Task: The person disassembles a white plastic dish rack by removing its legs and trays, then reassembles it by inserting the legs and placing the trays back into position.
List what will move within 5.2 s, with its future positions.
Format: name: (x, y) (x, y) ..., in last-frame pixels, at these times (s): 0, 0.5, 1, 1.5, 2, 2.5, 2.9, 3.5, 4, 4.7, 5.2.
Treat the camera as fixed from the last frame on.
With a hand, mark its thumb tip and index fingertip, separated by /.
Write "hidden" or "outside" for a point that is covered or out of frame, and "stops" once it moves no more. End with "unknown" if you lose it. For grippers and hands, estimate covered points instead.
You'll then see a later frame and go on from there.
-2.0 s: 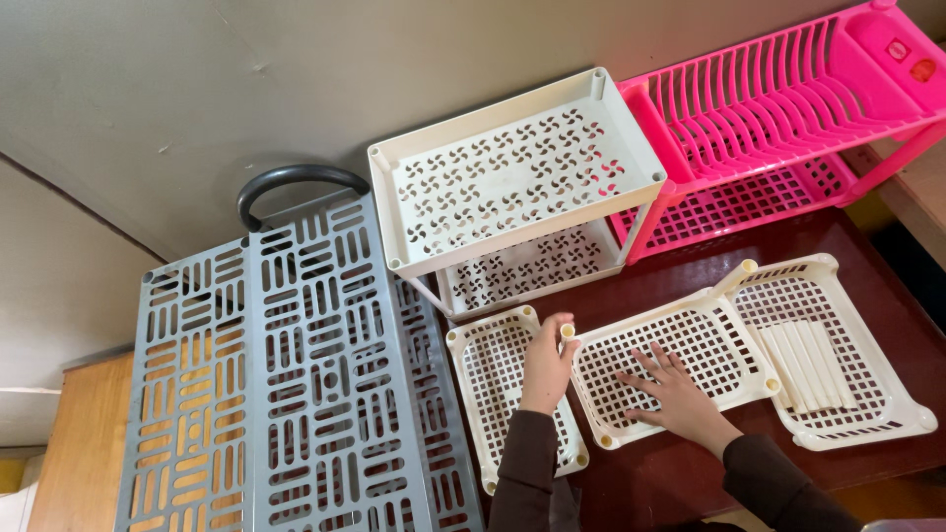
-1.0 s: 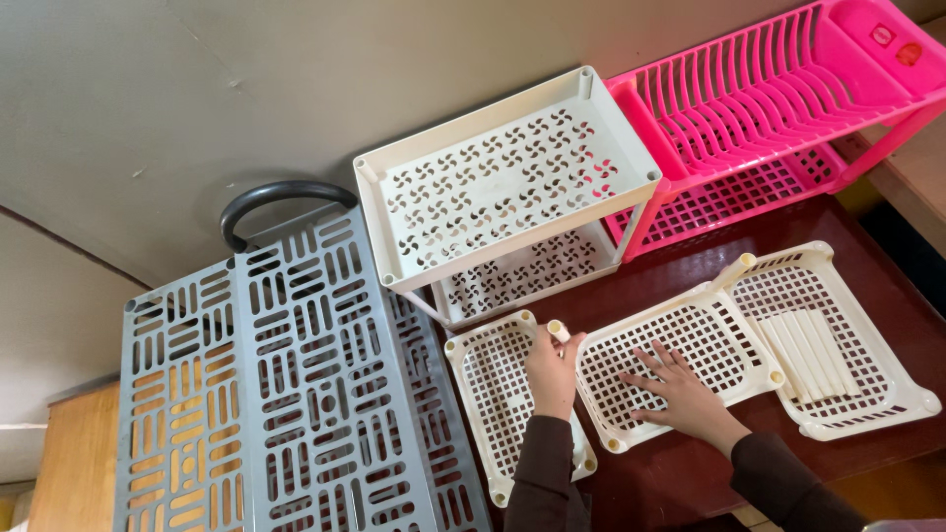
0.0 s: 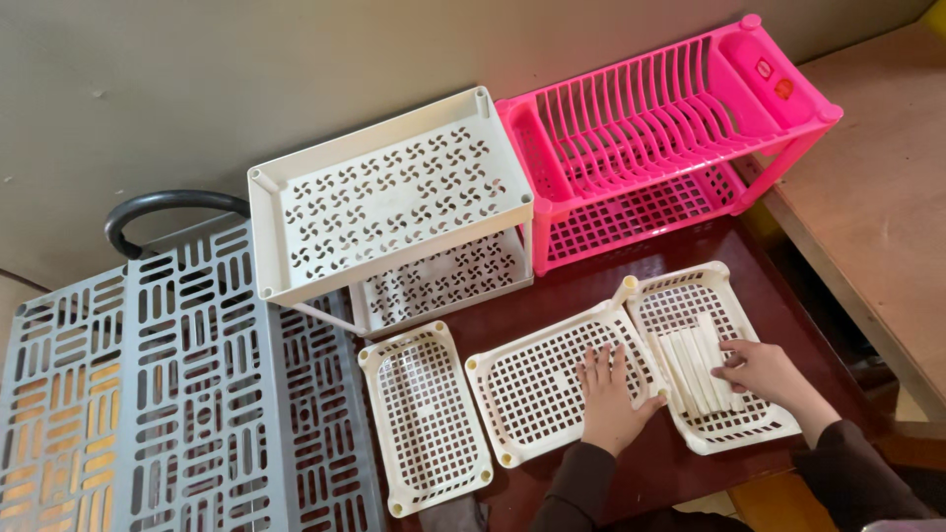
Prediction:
white plastic rack leg: (717, 356) (745, 360) stops
left hand: (662, 397)/(619, 349) (671, 396)/(630, 356) (669, 375)/(626, 339) (630, 294)/(631, 282) (627, 294)/(633, 277) (636, 295)/(631, 274) (642, 292)/(625, 286) (641, 289)/(625, 285) (640, 292)/(625, 285) (638, 290)/(620, 290) (640, 289)/(624, 283)
right hand: (713, 373)/(718, 348) (729, 357)/(732, 341) (642, 350)/(646, 313) (637, 356)/(639, 317) stops

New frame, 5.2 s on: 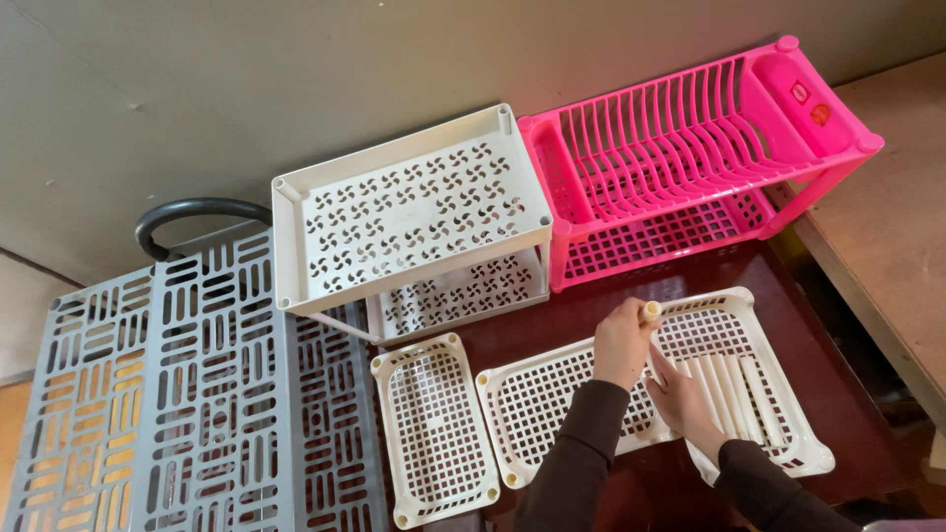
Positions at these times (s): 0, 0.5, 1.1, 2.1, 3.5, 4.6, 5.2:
white lattice tray with short feet: (573, 405) (573, 405) (573, 405) (573, 405) (573, 405) (593, 373) (585, 379)
white plastic rack leg: (647, 316) (640, 344) (752, 405) (767, 391) (749, 388) hidden hidden
left hand: (659, 319)/(642, 311) (655, 329)/(634, 331) (771, 397)/(735, 375) (770, 465)/(724, 394) (762, 460)/(749, 397) (539, 466)/(527, 439) (511, 410)/(455, 380)
right hand: (648, 382)/(654, 343) (656, 385)/(656, 352) (763, 419)/(754, 399) (770, 407)/(785, 363) (763, 433)/(754, 353) (673, 411)/(664, 347) (657, 335)/(674, 315)

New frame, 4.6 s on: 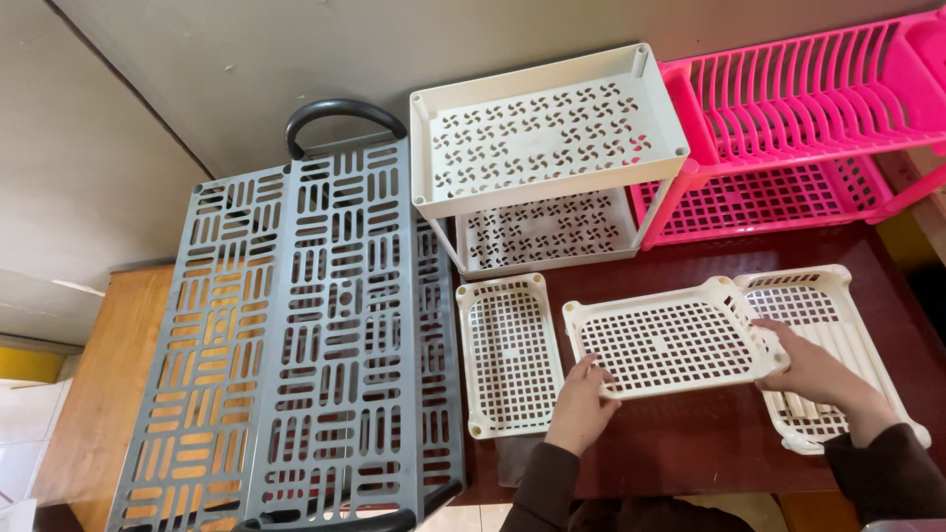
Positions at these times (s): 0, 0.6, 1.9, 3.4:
left hand: (615, 405)/(605, 379) (603, 339)/(549, 308) (597, 398)/(591, 361) (595, 376)/(573, 375)
right hand: (758, 381)/(756, 321) (751, 307)/(772, 291) (615, 385)/(610, 339) (614, 388)/(608, 346)

